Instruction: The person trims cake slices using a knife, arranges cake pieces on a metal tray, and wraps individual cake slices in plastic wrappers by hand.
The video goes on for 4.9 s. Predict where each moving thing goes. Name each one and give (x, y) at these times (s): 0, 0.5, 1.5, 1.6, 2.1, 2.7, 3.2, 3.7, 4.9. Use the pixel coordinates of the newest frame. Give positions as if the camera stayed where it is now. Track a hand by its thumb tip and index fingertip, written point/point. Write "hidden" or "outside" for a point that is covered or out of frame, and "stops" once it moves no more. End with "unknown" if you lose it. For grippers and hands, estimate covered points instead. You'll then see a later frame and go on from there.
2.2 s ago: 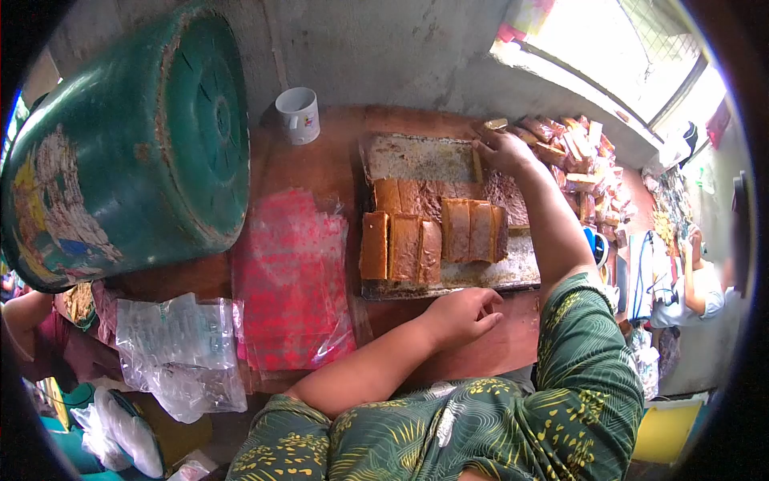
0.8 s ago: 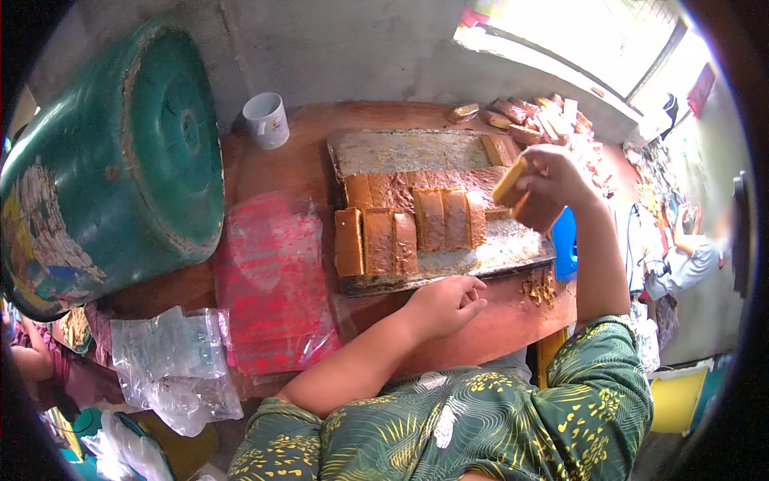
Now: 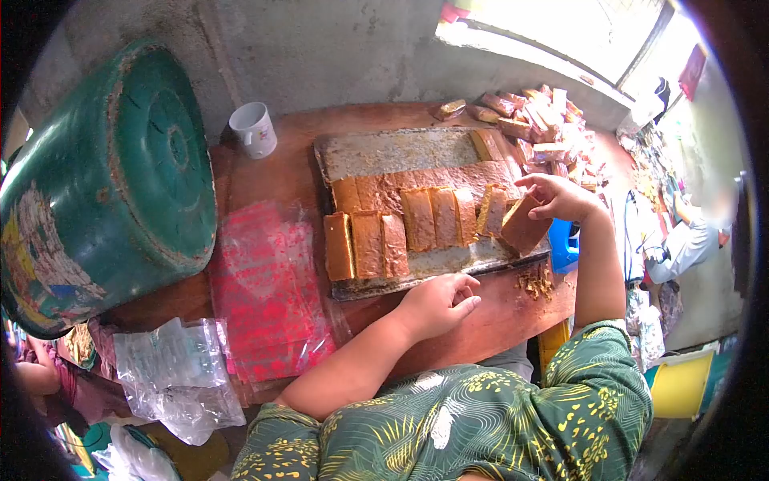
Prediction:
cake slice with rough edge: (493, 144) (493, 144) (483, 128) (478, 123) (444, 145) (449, 145) (444, 144) (511, 229) (503, 318)
brown-topped cake slice: (481, 146) (481, 146) (473, 134) (468, 130) (433, 153) (438, 159) (436, 166) stops
pair of cake slices: (525, 225) (521, 218) (514, 212) stops
left hand: (476, 303)/(473, 287) (476, 303)/(474, 287) (475, 302)/(472, 285) (475, 301)/(473, 286) (475, 301)/(471, 287) (476, 304)/(474, 289) (475, 303)/(474, 287) (478, 298)/(476, 269) (498, 318)/(503, 301)
right hand: (534, 218)/(518, 186) (521, 208)/(500, 184) (479, 146)/(489, 107) (475, 143)/(483, 101) (441, 162)/(435, 121) (449, 158)/(446, 119) (459, 146)/(459, 127) (499, 252)/(528, 205) (513, 323)/(499, 307)

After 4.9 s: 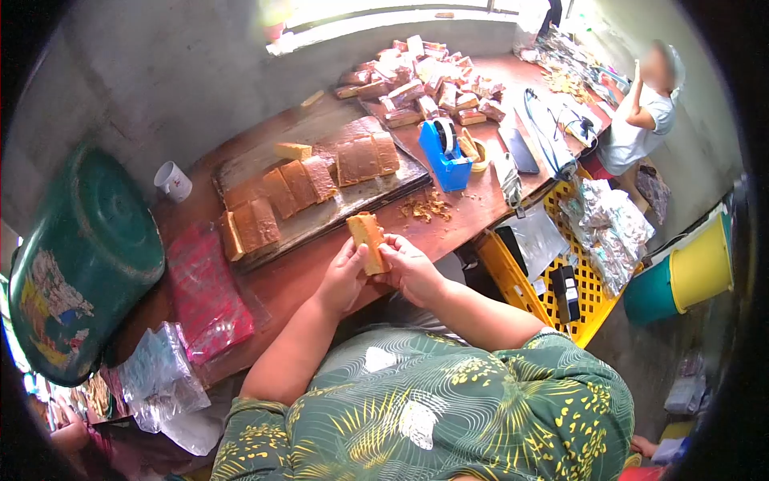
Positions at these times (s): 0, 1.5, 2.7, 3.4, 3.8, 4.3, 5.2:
knife with cloth-wrapped handle: (507, 177) (422, 271) (423, 270) (419, 265) (424, 258) (431, 287) (408, 275)
left hand: (362, 245)/(376, 231) (342, 217)/(367, 214) (367, 228)/(368, 213) (367, 225)/(367, 214) (365, 225)/(366, 214) (344, 228)/(360, 219) (344, 223)/(369, 221)
right hand: (381, 245)/(372, 237) (443, 297)/(431, 265) (441, 294)/(432, 259) (433, 290)/(425, 261) (440, 281)/(433, 251) (452, 302)/(442, 276) (433, 297)/(421, 268)

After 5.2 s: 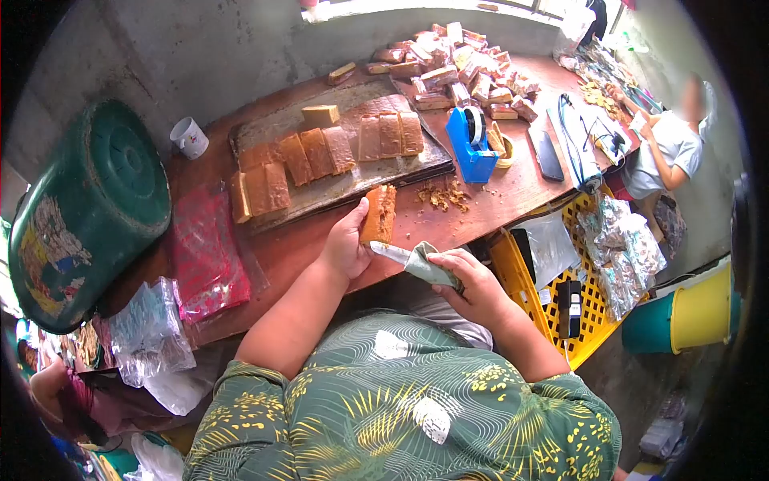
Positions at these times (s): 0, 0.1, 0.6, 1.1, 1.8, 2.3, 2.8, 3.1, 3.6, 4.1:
knife with cloth-wrapped handle: (417, 262) (418, 261) (418, 261) (428, 246) (428, 235) (413, 255) (420, 240) (430, 230) stops
left hand: (358, 199)/(384, 200) (359, 200)/(384, 199) (372, 203)/(394, 200) (368, 203)/(393, 204) (374, 205)/(398, 205) (375, 205)/(400, 208) (373, 205)/(396, 206) (371, 204)/(396, 205) (380, 199)/(399, 196) (366, 195)/(390, 199)
right hand: (438, 289)/(432, 257) (440, 288)/(432, 256) (442, 287)/(432, 256) (447, 269)/(440, 240) (444, 260)/(441, 230) (435, 279)/(426, 246) (440, 263)/(434, 233) (446, 252)/(443, 223) stops

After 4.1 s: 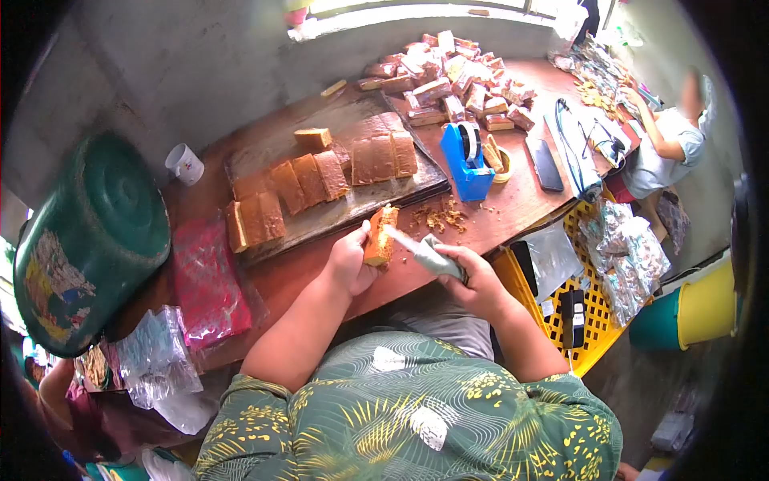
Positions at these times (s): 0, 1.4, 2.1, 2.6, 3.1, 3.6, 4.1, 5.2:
left hand: (361, 220)/(386, 223) (363, 220)/(388, 229) (365, 220)/(392, 230) (368, 221)/(394, 229) (377, 225)/(404, 230) stops

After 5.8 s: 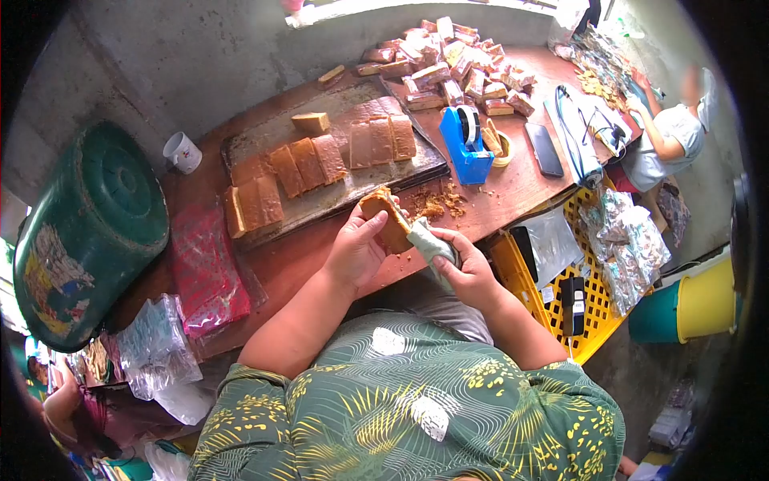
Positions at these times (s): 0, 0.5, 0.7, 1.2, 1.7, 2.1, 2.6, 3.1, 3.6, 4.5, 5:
cake slice with rough edge: (387, 220) (385, 221) (383, 221) (386, 224) (381, 227) (386, 225) (388, 226) (388, 228) (390, 231) (370, 236) (322, 221)
knife with cloth-wrapped handle: (422, 237) (418, 238) (418, 238) (419, 238) (430, 238) (426, 245) (422, 245) (423, 244) (427, 245) (429, 243) (425, 267)
left hand: (381, 213)/(390, 197) (377, 216)/(377, 190) (381, 220)/(385, 195) (381, 217)/(386, 197) (393, 223)/(391, 204) (395, 237)/(395, 216) (395, 239)/(397, 216) (395, 242)/(397, 223) (396, 241)/(399, 225) (378, 226)/(379, 192) (298, 196)/(311, 182)
right hand: (433, 261)/(428, 233) (430, 263)/(425, 236) (429, 261)/(424, 235) (429, 258)/(424, 233) (441, 259)/(437, 232) (448, 268)/(438, 238) (444, 269)/(435, 240) (441, 267)/(434, 238) (439, 260)/(432, 236) (440, 253)/(433, 235) (440, 282)/(435, 260)

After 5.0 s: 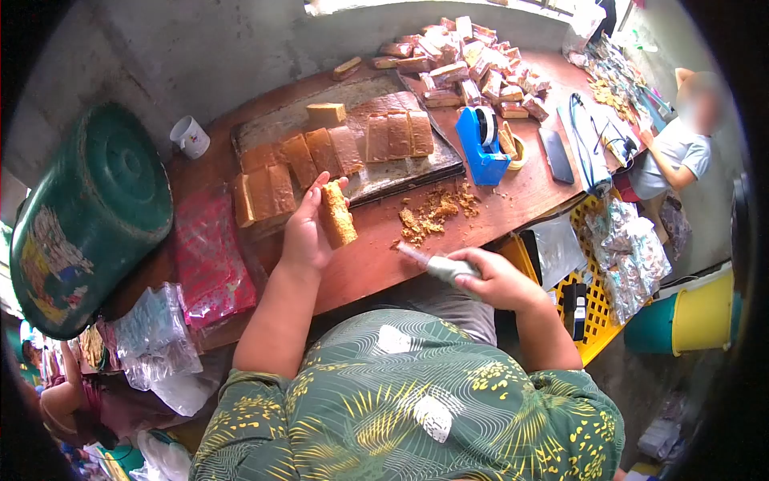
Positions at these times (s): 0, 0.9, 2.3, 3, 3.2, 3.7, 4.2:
cake slice with rough edge: (336, 214) (300, 252) (394, 187) (421, 185) (420, 187) stops
knife with cloth-wrapped handle: (440, 266) (538, 183) stops
left hand: (313, 187)/(327, 174) (274, 227)/(289, 208) (320, 257)/(326, 236) (216, 259)/(211, 262) (206, 257)/(206, 255) (213, 263)/(211, 261) (211, 259)/(208, 263)
right hand: (454, 282)/(448, 260) (464, 187)/(467, 162) (405, 205)/(415, 179) (435, 200)/(423, 182) (433, 201)/(423, 184) (430, 202)/(420, 186) (427, 206)/(419, 185)

